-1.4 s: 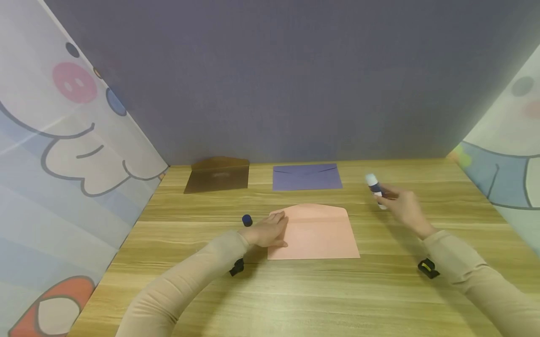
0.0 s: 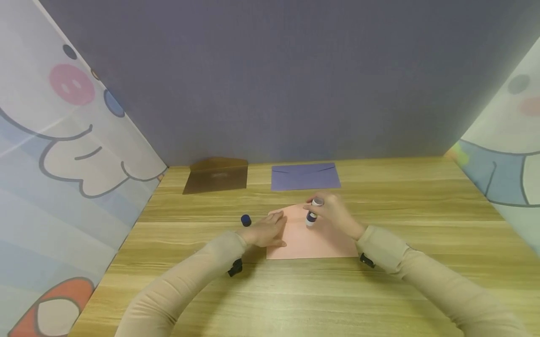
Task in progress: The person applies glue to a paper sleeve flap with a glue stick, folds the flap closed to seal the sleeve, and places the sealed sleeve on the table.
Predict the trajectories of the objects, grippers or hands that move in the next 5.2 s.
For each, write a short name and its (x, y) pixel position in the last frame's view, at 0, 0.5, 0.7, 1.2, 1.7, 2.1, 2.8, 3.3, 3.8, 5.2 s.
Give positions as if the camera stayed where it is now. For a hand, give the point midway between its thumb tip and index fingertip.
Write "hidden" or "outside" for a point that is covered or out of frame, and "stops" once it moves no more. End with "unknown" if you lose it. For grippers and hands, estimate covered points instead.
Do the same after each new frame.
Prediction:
glue stick: (313, 213) (301, 218) (300, 219) (299, 219) (300, 218) (307, 218) (325, 218) (318, 219) (305, 220) (309, 221)
right hand: (307, 207) (292, 214) (290, 216) (289, 218) (296, 218) (302, 217) (323, 219) (316, 221) (301, 221) (310, 225)

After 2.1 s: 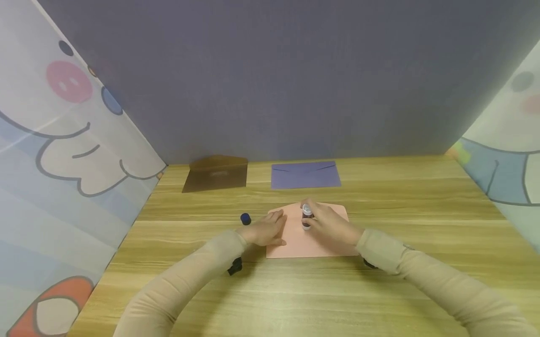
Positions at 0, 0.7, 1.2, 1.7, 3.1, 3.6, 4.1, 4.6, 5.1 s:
glue stick: (307, 217) (326, 217) (319, 218) (305, 219) (309, 220) (310, 223) (311, 214) (326, 204) (349, 198)
right hand: (302, 216) (323, 218) (316, 220) (301, 220) (310, 224) (316, 221) (315, 217) (328, 209) (352, 197)

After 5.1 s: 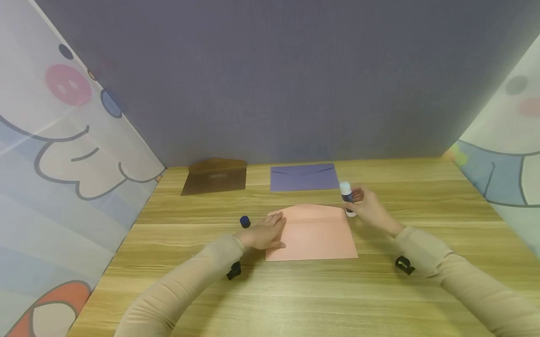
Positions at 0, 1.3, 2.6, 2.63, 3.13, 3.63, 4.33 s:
glue stick: (348, 199) (386, 189) stops
right hand: (351, 199) (393, 187) (402, 188) (403, 188) (388, 189) (353, 207) (338, 226)

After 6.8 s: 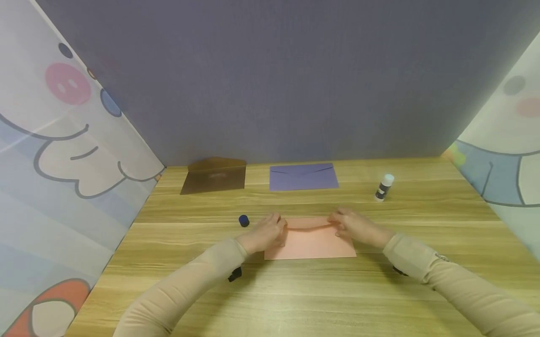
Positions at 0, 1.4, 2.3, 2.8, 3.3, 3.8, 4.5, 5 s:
right hand: (334, 231) (315, 235) (298, 243) (312, 243) (325, 240) (320, 244) (299, 243) (295, 238)

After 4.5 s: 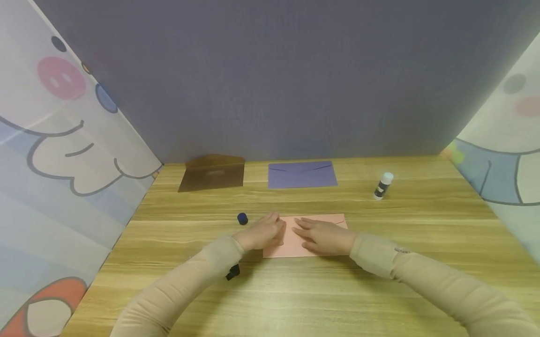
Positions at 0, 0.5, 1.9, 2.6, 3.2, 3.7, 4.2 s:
left hand: (284, 239) (283, 238) (279, 239) (272, 237) (264, 236) stops
right hand: (298, 241) (294, 237) (329, 233) (345, 224) (357, 229) (355, 229) (349, 233)

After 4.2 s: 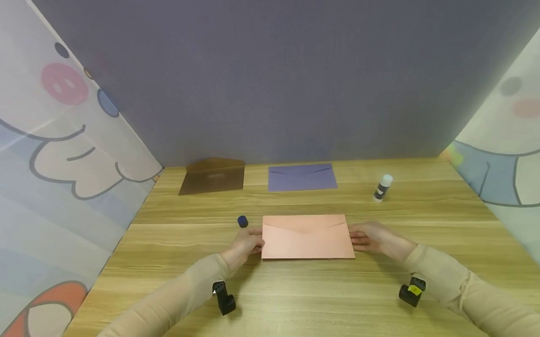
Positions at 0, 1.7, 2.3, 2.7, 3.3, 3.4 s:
pink paper envelope: (306, 236) (307, 186) (303, 190) (303, 190) stops
left hand: (263, 241) (269, 191) (268, 192) (268, 192) (271, 199) (271, 200)

